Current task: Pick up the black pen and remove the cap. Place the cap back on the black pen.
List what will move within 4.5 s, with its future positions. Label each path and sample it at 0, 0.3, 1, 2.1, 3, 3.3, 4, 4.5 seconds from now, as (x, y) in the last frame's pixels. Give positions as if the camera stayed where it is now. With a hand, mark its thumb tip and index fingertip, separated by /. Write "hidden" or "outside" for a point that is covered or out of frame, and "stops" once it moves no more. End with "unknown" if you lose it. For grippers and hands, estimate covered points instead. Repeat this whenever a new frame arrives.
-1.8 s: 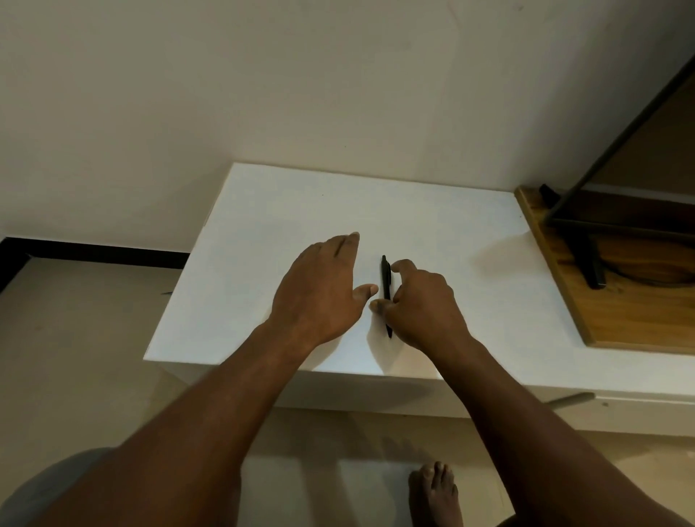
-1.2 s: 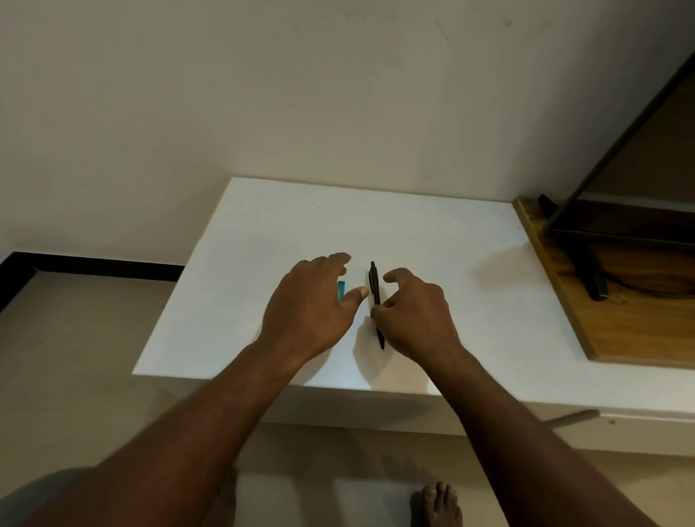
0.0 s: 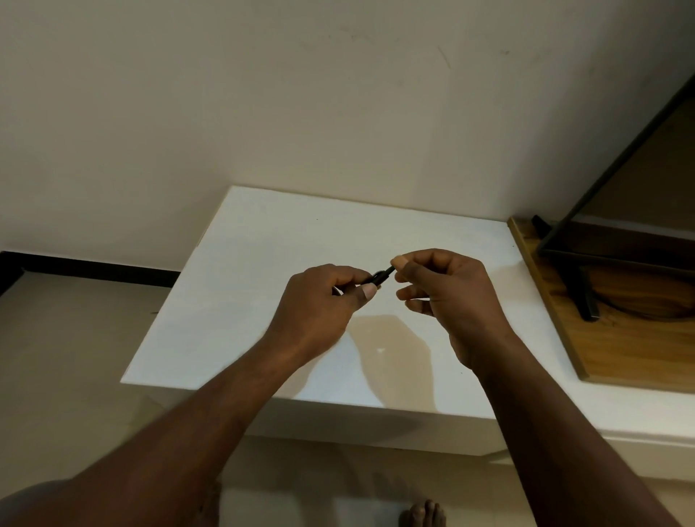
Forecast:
black pen: (369, 281) (372, 283) (364, 281) (366, 283) (369, 291) (373, 291) (344, 325) (341, 322)
small black pen cap: (391, 269) (391, 275) (462, 247) hidden hidden hidden (445, 305) hidden
left hand: (367, 281)/(374, 277) (368, 283)/(375, 279) (353, 279)/(360, 282) (360, 282)/(364, 282) (366, 289)/(367, 284) (368, 290)/(370, 290) (359, 291)/(352, 307) (357, 287)/(348, 304)
right hand: (400, 259)/(396, 266) (396, 267)/(395, 275) (473, 245)/(464, 249) (411, 257)/(411, 271) (389, 271)/(392, 289) (392, 272)/(396, 289) (437, 284)/(441, 288) (425, 297)/(429, 298)

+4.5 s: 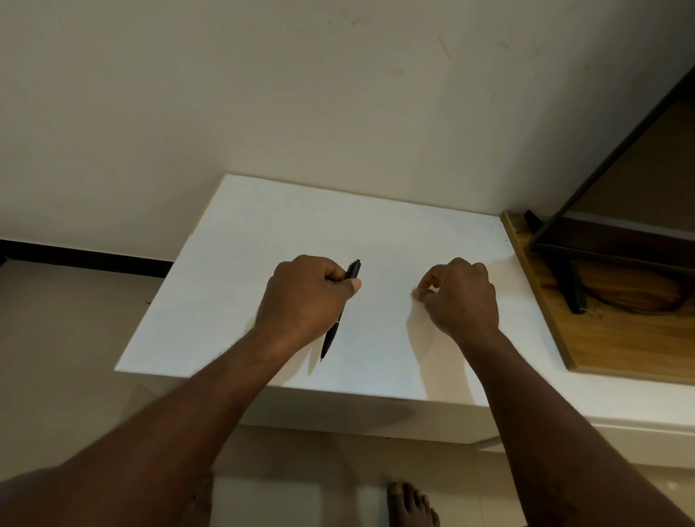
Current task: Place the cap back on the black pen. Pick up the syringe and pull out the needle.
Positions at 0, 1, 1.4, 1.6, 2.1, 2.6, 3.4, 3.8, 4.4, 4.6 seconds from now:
black pen: (339, 312) (346, 313) (347, 304) (351, 300) (355, 304) (371, 313) (383, 317) stops
translucent teal tube (syringe): (341, 320) (341, 320) (341, 320) (341, 320) (341, 320) (341, 320) (341, 320) (335, 313) (327, 302) (344, 302)
small teal cap: hidden hidden hidden hidden hidden hidden hidden hidden (326, 296) (348, 291)
left hand: (354, 278)/(346, 294) (356, 279)/(345, 287) (351, 271)/(339, 272) (353, 265)/(342, 268) (337, 265)/(342, 248) (343, 274)/(332, 248) (340, 306)/(338, 290) (341, 313)/(328, 309) (314, 312)/(311, 299) (338, 309)/(335, 292)
right hand: (420, 288)/(424, 289) (398, 265)/(400, 270) (339, 307)/(344, 289) (345, 301)/(349, 287) (344, 307)/(350, 292) (365, 302)/(373, 300) (381, 306)/(392, 312) (376, 293)/(392, 305) (370, 287)/(387, 300) (364, 281)/(378, 290)

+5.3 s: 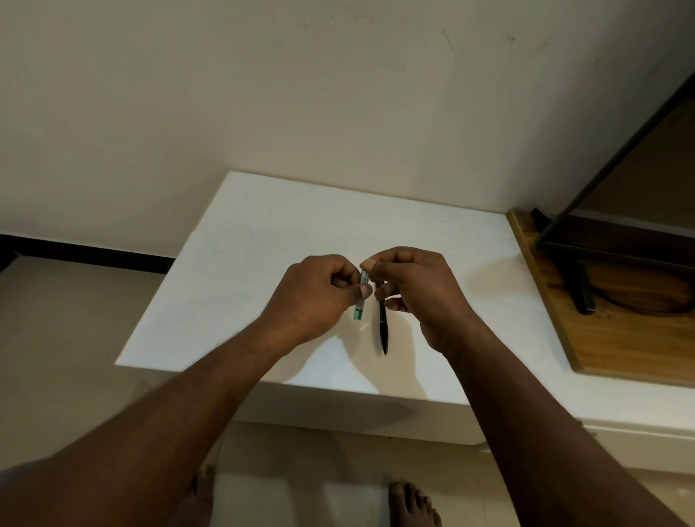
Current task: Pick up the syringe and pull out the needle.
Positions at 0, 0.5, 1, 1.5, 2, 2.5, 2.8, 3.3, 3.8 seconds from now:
translucent teal tube (syringe): (361, 296) (357, 303) (359, 271) (355, 269) (344, 257) (336, 263) (326, 262) (323, 252) (321, 248)
small teal cap: (365, 273) (396, 249) (411, 282) (401, 288) hidden hidden hidden hidden hidden
left hand: (368, 285)/(359, 288) (366, 295)/(355, 299) (356, 278)/(358, 274) (352, 270)/(356, 264) (329, 251)/(324, 241) (330, 239)/(324, 241) (320, 251)/(313, 244) (314, 241)/(306, 233) (311, 237)/(306, 220)
right hand: (369, 266)/(366, 269) (401, 248)/(391, 249) (399, 256)/(391, 259) (371, 266)/(365, 271) (363, 278)/(367, 272) (355, 276)/(359, 270) (346, 276)/(350, 266) (344, 278)/(351, 269) (345, 284)/(340, 279)

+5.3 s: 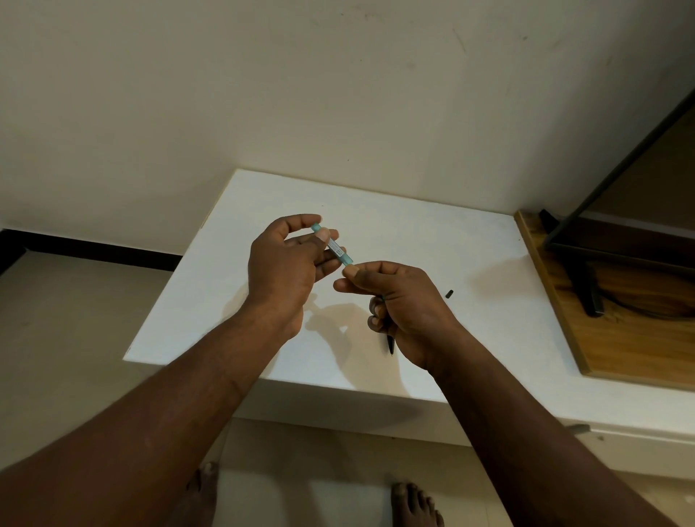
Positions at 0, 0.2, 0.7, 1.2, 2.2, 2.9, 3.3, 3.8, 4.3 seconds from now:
left hand: (318, 233)/(316, 217) (316, 231)/(310, 211) (316, 227)/(306, 202) (317, 231)/(318, 212) (321, 230)/(322, 208) (320, 226)/(310, 196) (319, 227)/(314, 202) (320, 228)/(310, 204) (313, 240)/(304, 230)

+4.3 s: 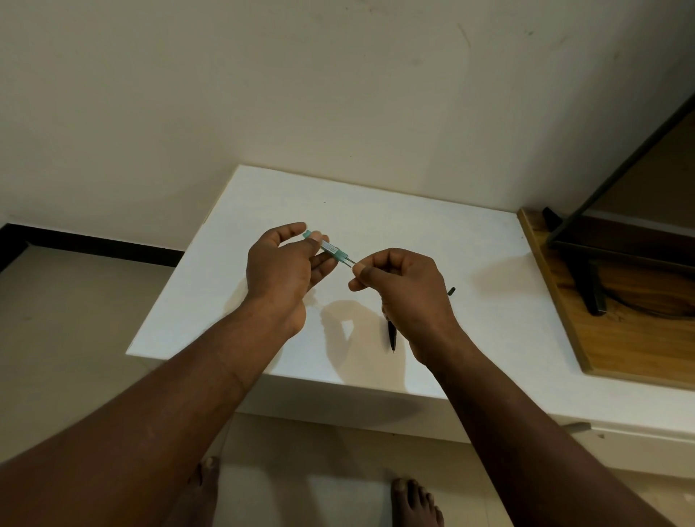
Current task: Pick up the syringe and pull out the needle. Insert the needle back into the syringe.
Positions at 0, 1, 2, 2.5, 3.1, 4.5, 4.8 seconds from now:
translucent teal tube (syringe): (327, 247) (330, 254) (317, 244) (377, 290) (379, 312) (365, 285) (363, 287)
thin needle-like lead: (350, 263) (351, 256) (376, 234) (411, 238) (370, 253) hidden hidden
left hand: (315, 236)/(306, 226) (316, 255)/(317, 247) (304, 244)/(307, 235) (371, 274)/(372, 281) (378, 289)/(371, 298) (363, 262)/(365, 277) (359, 265)/(368, 275)
right hand: (364, 265)/(358, 270) (366, 257)/(365, 257) (409, 246)/(405, 249) (412, 267)/(414, 266) (382, 278)/(374, 279) (391, 259)/(384, 269) (368, 254)/(372, 274)

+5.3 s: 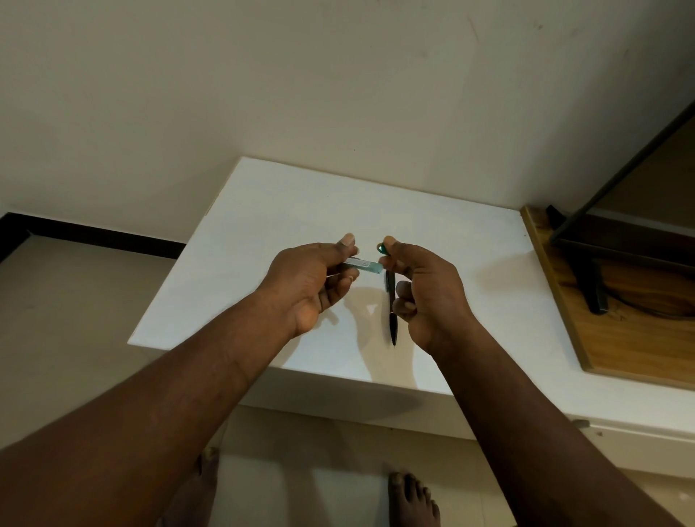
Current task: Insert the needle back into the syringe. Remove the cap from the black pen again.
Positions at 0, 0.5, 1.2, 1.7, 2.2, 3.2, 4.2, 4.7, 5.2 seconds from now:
translucent teal tube (syringe): (362, 264) (351, 249) (360, 249) (361, 250) (367, 255) (372, 264) (362, 275) (338, 263) (326, 275)
small teal cap: (382, 249) (378, 248) (381, 244) (382, 242) (386, 242) (386, 244) (379, 256) (340, 256) (328, 270)
left hand: (353, 239)/(354, 255) (336, 238)/(335, 242) (345, 247)/(344, 247) (344, 250)/(345, 248) (358, 251)/(358, 250) (366, 255)/(373, 254) (366, 261)/(371, 258) (339, 267)/(332, 254) (333, 277)/(315, 269)
right hand: (388, 244)/(377, 254) (389, 247)/(378, 251) (393, 238)/(382, 246) (393, 235)/(380, 243) (400, 229)/(389, 238) (399, 233)/(387, 240) (390, 246)/(384, 252) (417, 255)/(396, 268) (401, 293)/(387, 267)

